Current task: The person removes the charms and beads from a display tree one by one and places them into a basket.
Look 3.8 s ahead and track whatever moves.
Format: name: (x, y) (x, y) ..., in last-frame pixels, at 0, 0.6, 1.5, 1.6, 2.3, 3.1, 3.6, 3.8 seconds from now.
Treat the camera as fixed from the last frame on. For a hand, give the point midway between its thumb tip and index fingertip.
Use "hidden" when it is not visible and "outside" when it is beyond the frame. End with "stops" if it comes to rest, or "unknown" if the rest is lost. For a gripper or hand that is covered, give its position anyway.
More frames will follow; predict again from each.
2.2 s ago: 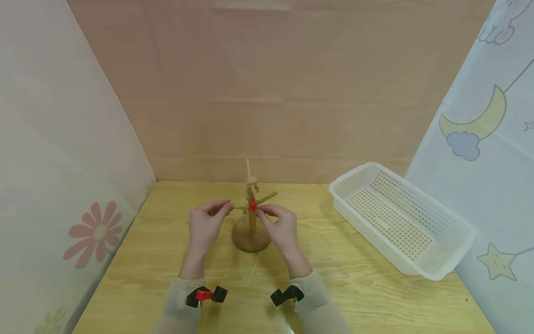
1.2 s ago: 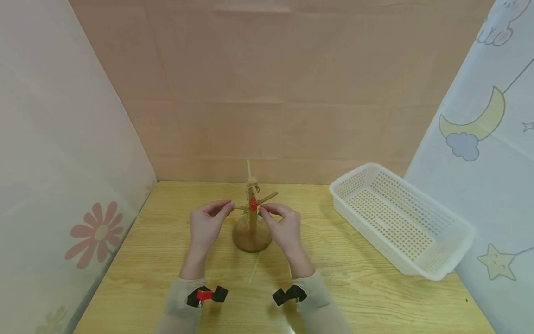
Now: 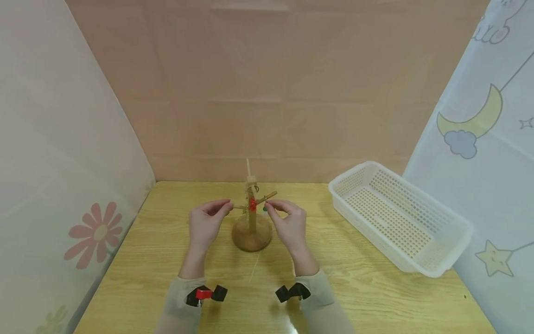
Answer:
green and white charm keyring: (265, 208) (268, 208) (275, 204) (276, 204) (282, 202) (316, 209) (346, 206) (352, 205)
right hand: (269, 206) (272, 204) (281, 201) (282, 201) (291, 199) (327, 204) (360, 200) (366, 198)

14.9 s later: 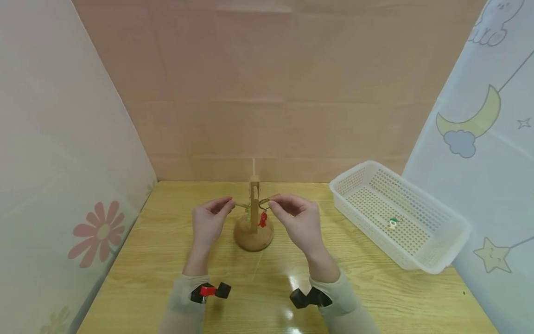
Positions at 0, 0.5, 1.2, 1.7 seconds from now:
red charm keyring: (263, 217) (276, 214) (291, 208) hidden
right hand: (274, 205) (287, 204) (302, 199) unknown

